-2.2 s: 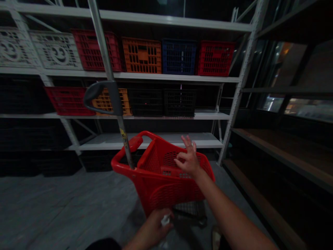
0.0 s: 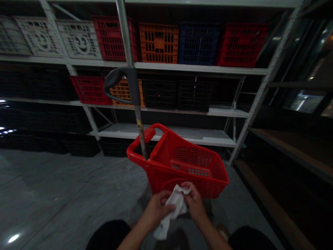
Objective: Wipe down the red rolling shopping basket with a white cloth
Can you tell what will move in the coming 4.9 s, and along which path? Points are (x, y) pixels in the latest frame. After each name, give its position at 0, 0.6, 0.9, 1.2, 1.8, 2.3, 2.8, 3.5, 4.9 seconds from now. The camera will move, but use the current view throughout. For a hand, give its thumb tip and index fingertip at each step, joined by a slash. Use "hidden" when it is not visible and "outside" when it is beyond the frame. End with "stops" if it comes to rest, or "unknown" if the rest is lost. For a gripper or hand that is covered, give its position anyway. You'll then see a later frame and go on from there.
white cloth: (173, 208) (163, 185) (158, 160) (168, 169) (173, 172) (166, 167) (152, 162) (161, 165) (192, 169)
left hand: (173, 203)/(173, 197) (157, 190)/(162, 181) (143, 154)/(140, 150) (150, 155)/(146, 155) (150, 154)/(145, 155) (150, 154)/(145, 156) (150, 154)/(145, 156) (150, 153)/(145, 154) (152, 151)/(144, 153)
right hand: (184, 193)/(181, 188) (172, 188)/(165, 185) (162, 164)/(155, 159) (169, 171)/(162, 170) (175, 170)/(170, 168) (167, 169)/(165, 165) (159, 165)/(152, 162) (167, 168)/(160, 164) (198, 176)/(191, 168)

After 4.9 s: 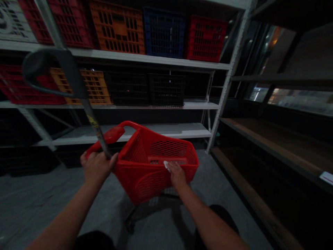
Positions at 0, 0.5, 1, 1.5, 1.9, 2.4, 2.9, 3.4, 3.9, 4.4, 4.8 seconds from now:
red rolling shopping basket: (151, 165) (149, 163) (139, 159) (136, 158) (136, 160) (135, 162) (137, 165) (143, 165) (144, 167) (143, 168) (142, 169)
white cloth: (167, 165) (185, 168) (185, 169) (178, 169) (167, 181) (164, 185) (163, 192) (175, 178) (182, 170) (177, 176) (172, 174)
left hand: (118, 155)/(109, 159) (120, 156)/(106, 148) (166, 170)/(165, 172) (162, 172)/(158, 177) (162, 174)/(159, 179) (159, 182)/(157, 186) (157, 186)/(157, 189) (151, 190)/(152, 194) (143, 194)/(144, 198) (162, 190)/(158, 191) (167, 196)/(161, 201)
right hand: (174, 171)/(166, 165) (189, 173)/(183, 167) (189, 171)/(183, 167) (180, 174)/(175, 172) (173, 182)/(168, 179) (170, 189)/(163, 186) (170, 193)/(164, 190) (178, 181)/(174, 180) (184, 173)/(180, 172) (180, 179)/(177, 181) (175, 174)/(172, 172)

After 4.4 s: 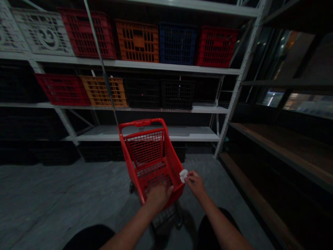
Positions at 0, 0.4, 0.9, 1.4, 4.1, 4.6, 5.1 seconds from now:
white cloth: (184, 175) (179, 173) (178, 184) (175, 175) (169, 162) (193, 142) (185, 147)
left hand: (170, 187)/(166, 188) (174, 193)/(168, 198) (168, 192)/(162, 197) (163, 193)/(157, 198) (143, 194)/(140, 194) (138, 193)/(136, 192) (125, 193)/(123, 194)
right hand: (186, 178)/(184, 180) (182, 173)/(180, 172) (181, 184)/(178, 183) (177, 176)/(173, 174) (171, 164)/(168, 165) (193, 144)/(192, 144) unknown

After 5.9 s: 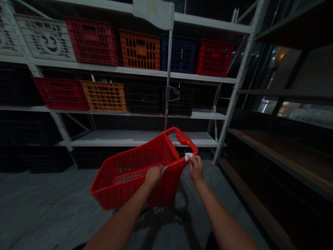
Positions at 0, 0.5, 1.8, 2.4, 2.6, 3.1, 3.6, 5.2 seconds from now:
white cloth: (188, 157) (194, 159) (185, 148) (179, 146) (186, 154) (193, 152) (187, 171) (163, 156)
left hand: (167, 166)/(163, 169) (166, 167)/(161, 171) (178, 170)/(169, 165) (176, 175)/(167, 169) (175, 175)/(167, 169) (174, 175)/(166, 169) (171, 172)/(164, 168) (166, 175)/(158, 172)
right hand: (190, 160)/(186, 158) (193, 162)/(192, 161) (186, 150)/(185, 152) (181, 147)/(180, 149) (188, 153)/(187, 156) (195, 152)/(193, 152) (187, 173)/(186, 171) (167, 155)/(162, 154)

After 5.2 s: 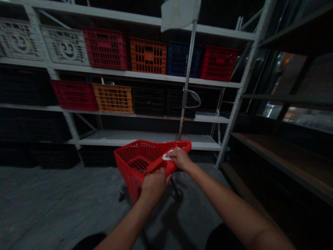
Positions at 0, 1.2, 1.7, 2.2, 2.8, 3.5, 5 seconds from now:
red rolling shopping basket: (148, 167) (151, 161) (156, 160) (159, 162) (155, 164) (152, 163) (157, 164)
white cloth: (168, 156) (166, 153) (178, 152) (182, 158) (184, 154) hidden hidden
left hand: (170, 175)/(162, 172) (161, 175)/(155, 168) (160, 174)/(155, 166) (161, 172)/(155, 167) (154, 175)/(148, 168) (158, 167)/(145, 168) (153, 168)/(141, 166)
right hand: (171, 155)/(167, 155) (169, 150)/(169, 153) (181, 155)/(176, 152) (181, 166)/(181, 156) (188, 160)/(184, 153) unknown

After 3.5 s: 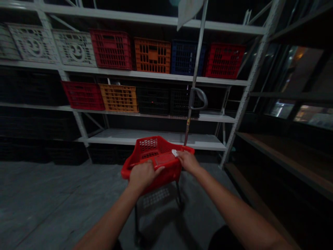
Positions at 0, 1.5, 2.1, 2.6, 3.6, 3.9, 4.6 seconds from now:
red rolling shopping basket: (156, 162) (161, 162) (162, 162) (164, 162) (166, 162) (166, 163) (171, 162)
white cloth: hidden hidden (192, 156) (185, 169) (185, 162) (183, 143) (172, 163)
left hand: (161, 165)/(149, 166) (157, 167)/(145, 165) (154, 167)/(144, 164) (150, 158)/(149, 150) (177, 171)/(172, 172) (170, 170)/(167, 172) (170, 168)/(162, 168)

